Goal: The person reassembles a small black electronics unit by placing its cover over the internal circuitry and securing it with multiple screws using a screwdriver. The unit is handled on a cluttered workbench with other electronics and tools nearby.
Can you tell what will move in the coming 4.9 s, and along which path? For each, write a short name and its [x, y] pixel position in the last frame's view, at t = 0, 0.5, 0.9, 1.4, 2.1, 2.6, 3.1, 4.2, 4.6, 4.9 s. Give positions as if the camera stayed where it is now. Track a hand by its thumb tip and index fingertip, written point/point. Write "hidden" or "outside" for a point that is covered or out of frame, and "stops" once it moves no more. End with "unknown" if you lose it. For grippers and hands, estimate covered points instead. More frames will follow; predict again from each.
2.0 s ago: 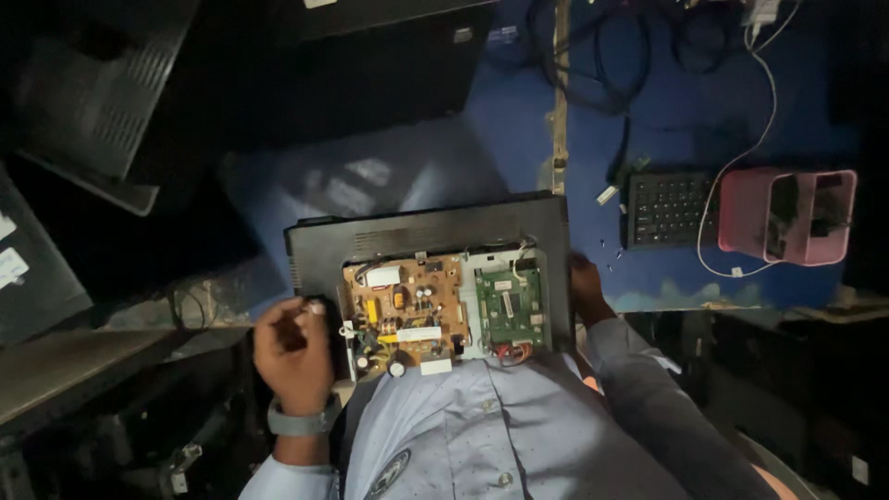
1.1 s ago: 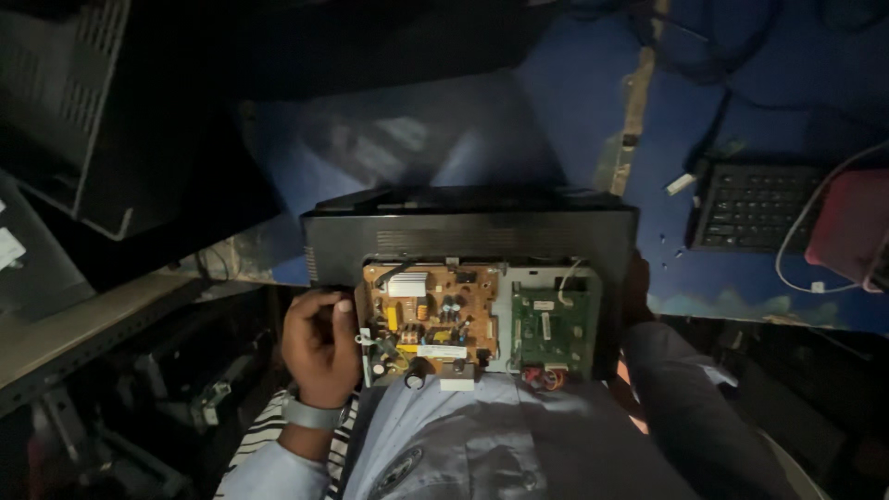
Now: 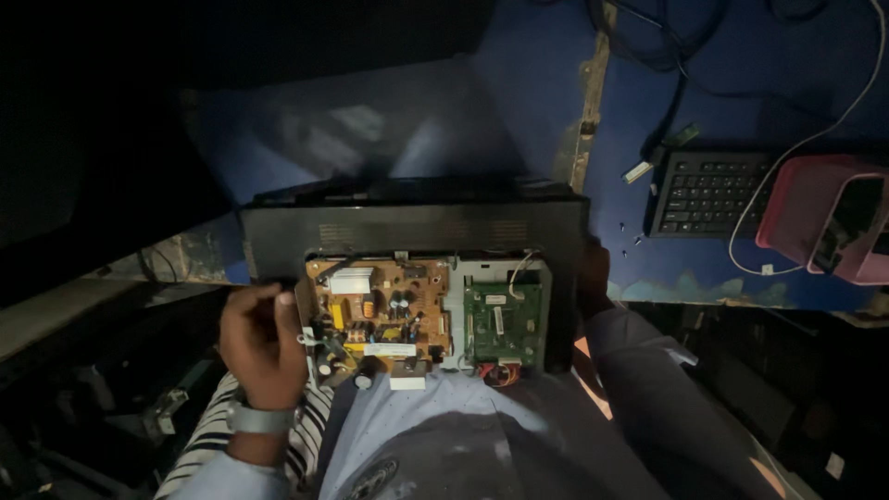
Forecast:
green-handled screwdriver: hidden hidden [568, 220] [579, 225] [605, 337] [604, 348] [635, 346] [641, 325] [617, 334] [611, 347]
left hand: [288, 299]/[274, 292] [284, 304]/[265, 297] [277, 302]/[258, 293] [280, 301]/[255, 297] [287, 316]/[268, 312] [258, 307]/[241, 309] [245, 314]/[233, 315] [252, 308]/[242, 313] [254, 308]/[241, 311] [266, 297]/[247, 306]
right hand: [566, 238]/[572, 236] [554, 246]/[565, 248] [560, 246]/[568, 247] [564, 221]/[566, 236] [596, 321]/[585, 343] [596, 339]/[585, 354] [637, 329]/[635, 326] [638, 328]/[621, 332] [607, 333]/[599, 341] [600, 349]/[593, 345]

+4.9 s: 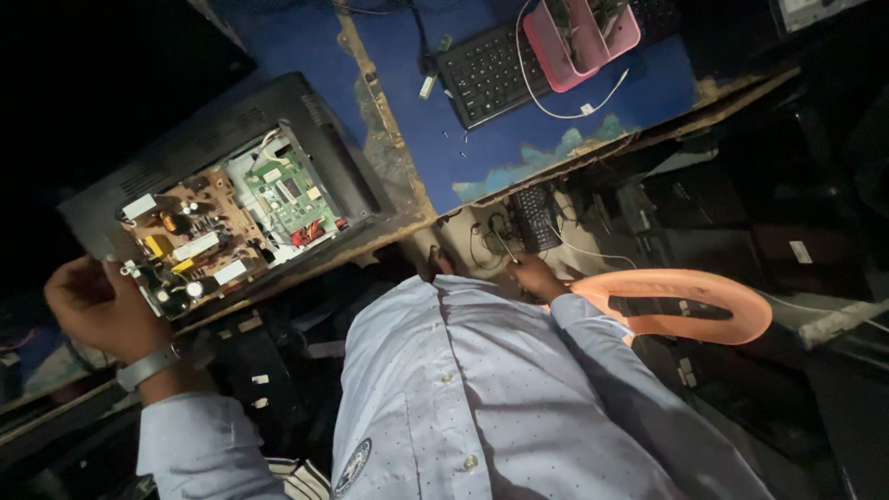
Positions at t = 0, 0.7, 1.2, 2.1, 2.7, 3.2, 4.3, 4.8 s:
green-handled screwdriver: [513, 258] [513, 253] [516, 244] [463, 130] [490, 196] [462, 104] [509, 157] [431, 166]
left hand: [114, 261]/[92, 265] [118, 249]/[101, 251] [122, 240]/[111, 241] [129, 245]/[114, 245] [129, 249]/[113, 247] [135, 262]/[119, 259] [127, 278]/[115, 285] [139, 287]/[129, 283]
right hand: [501, 263]/[499, 265] [499, 258]/[509, 272] [501, 254]/[512, 265] [469, 135]/[472, 110] [484, 195]/[497, 178] [447, 108]/[457, 101] [493, 158]/[492, 162] [411, 200]/[417, 166]

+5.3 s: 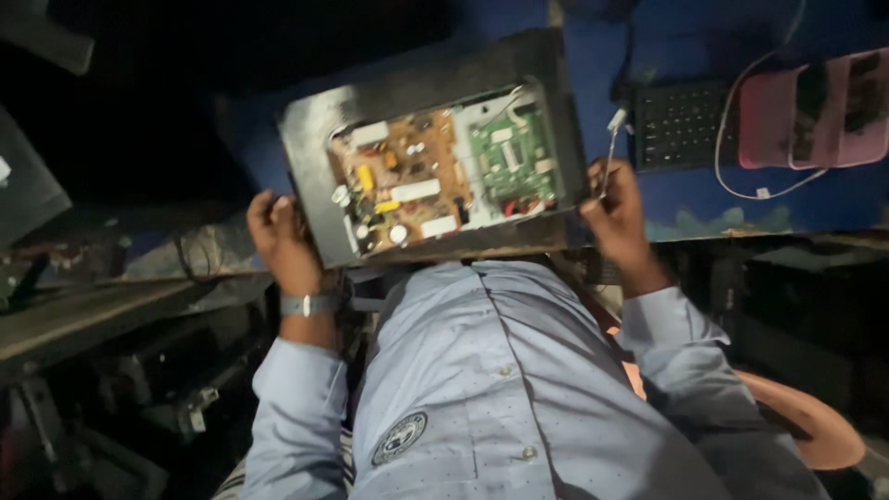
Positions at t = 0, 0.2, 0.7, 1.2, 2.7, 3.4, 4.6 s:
green-handled screwdriver: [604, 187] [577, 204] [556, 257] [569, 227] [657, 174] [623, 210] [571, 226]
left hand: [286, 201]/[272, 192] [270, 205]/[261, 194] [316, 286]/[317, 280] [473, 276]/[474, 264] [483, 251]/[481, 244] [481, 266]/[474, 260] [482, 294]/[481, 281]
right hand: [584, 203]/[596, 173] [572, 201]/[582, 173] [564, 253]/[563, 249] [552, 241]/[560, 237] [629, 179]/[634, 172] [607, 216]/[609, 200] [578, 211]/[590, 187]

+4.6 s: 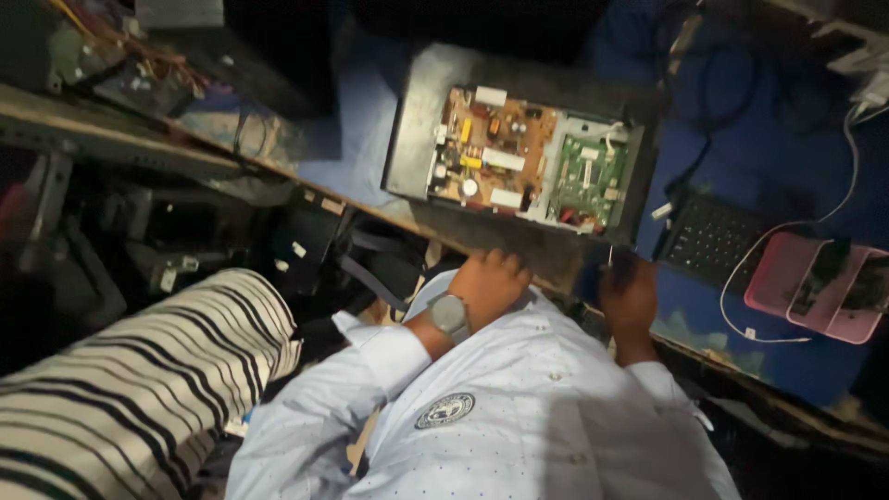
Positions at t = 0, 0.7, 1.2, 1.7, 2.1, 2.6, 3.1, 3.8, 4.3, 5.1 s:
black vented plastic cover: hidden outside outside outside outside [491, 7] [500, 82] [527, 124] [540, 129] [545, 69]
left hand: [518, 285]/[519, 275] [363, 29]/[356, 4] outside [366, 96]/[344, 94] [414, 199]/[409, 144] [389, 169]/[347, 104] [356, 105]/[368, 50] [414, 145]/[420, 100] [412, 121]/[419, 102] [418, 63]/[429, 72]
right hand: [605, 266]/[624, 251] [640, 261]/[650, 249] [632, 275]/[638, 269] [683, 241]/[703, 234] [360, 194]/[399, 99] [535, 166]/[651, 69] [614, 95]/[638, 52] [656, 117]/[643, 90] [631, 185]/[667, 126] [651, 306]/[659, 301]

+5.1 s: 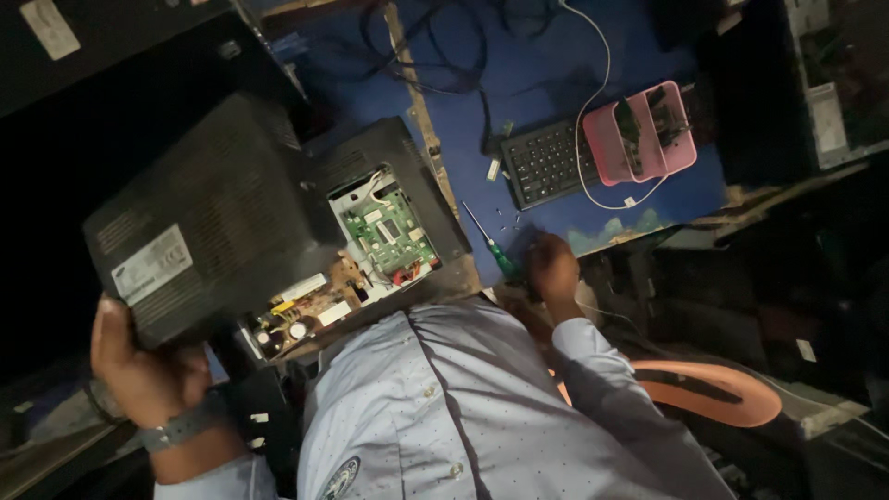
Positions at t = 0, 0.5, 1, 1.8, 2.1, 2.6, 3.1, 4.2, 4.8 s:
black vented plastic cover: [208, 222] [238, 230] [238, 228] [221, 222] stops
green-handled screwdriver: [492, 244] [492, 244] [492, 244] [492, 244] [492, 244] [492, 244] [486, 240] [588, 347] [563, 345]
small screw: hidden hidden hidden hidden [487, 331] [484, 320] [481, 324] [486, 353] [455, 362]
left hand: [101, 302]/[133, 284] [121, 291]/[110, 263] [118, 294]/[133, 261] [360, 345]/[359, 336] [486, 340]/[486, 320] [483, 333]/[484, 317] [469, 330]/[476, 317] [470, 360]/[466, 333] [446, 372]/[451, 358]
right hand: [534, 246]/[538, 236] [516, 233]/[518, 222] [523, 247]/[520, 242] [513, 316]/[510, 310] [491, 334]/[487, 328] [488, 317]/[482, 307] [491, 256]/[492, 230] [598, 366]/[602, 332] [581, 367]/[567, 331]

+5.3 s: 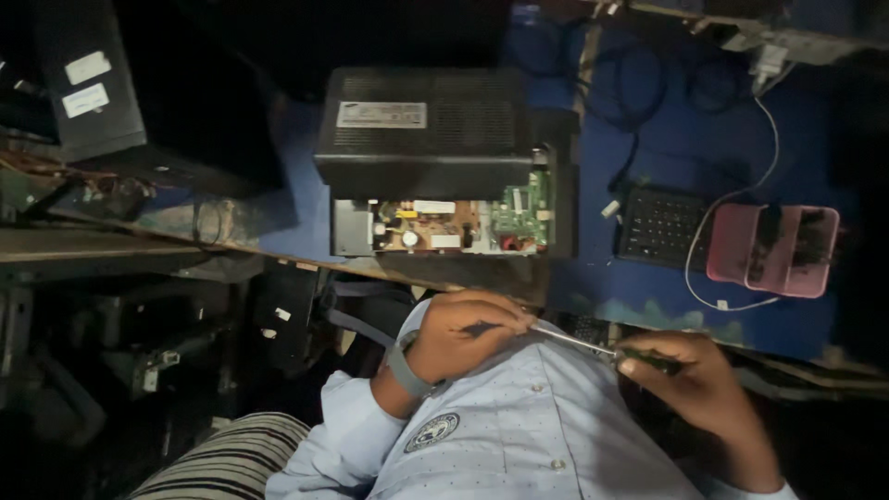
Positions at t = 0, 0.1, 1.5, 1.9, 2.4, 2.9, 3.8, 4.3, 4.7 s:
black vented plastic cover: [424, 128] [424, 128] [424, 128] [424, 128] [419, 156] stops
green-handled screwdriver: [614, 353] [602, 347] [654, 207] [600, 145] [570, 137] [559, 132] hidden hidden hidden
left hand: [517, 330]/[521, 324] [507, 326]/[510, 321] [368, 231]/[350, 209] [291, 203]/[269, 190] [309, 208]/[289, 194] [315, 206]/[294, 190] [317, 208]/[298, 192] stops
right hand: [624, 370]/[620, 347] [613, 366]/[611, 342] [684, 257]/[691, 216] [654, 205]/[635, 178] [639, 189]/[615, 169] [623, 192]/[601, 172] [610, 185]/[599, 170] [604, 177]/[588, 164] [608, 176]/[583, 161]

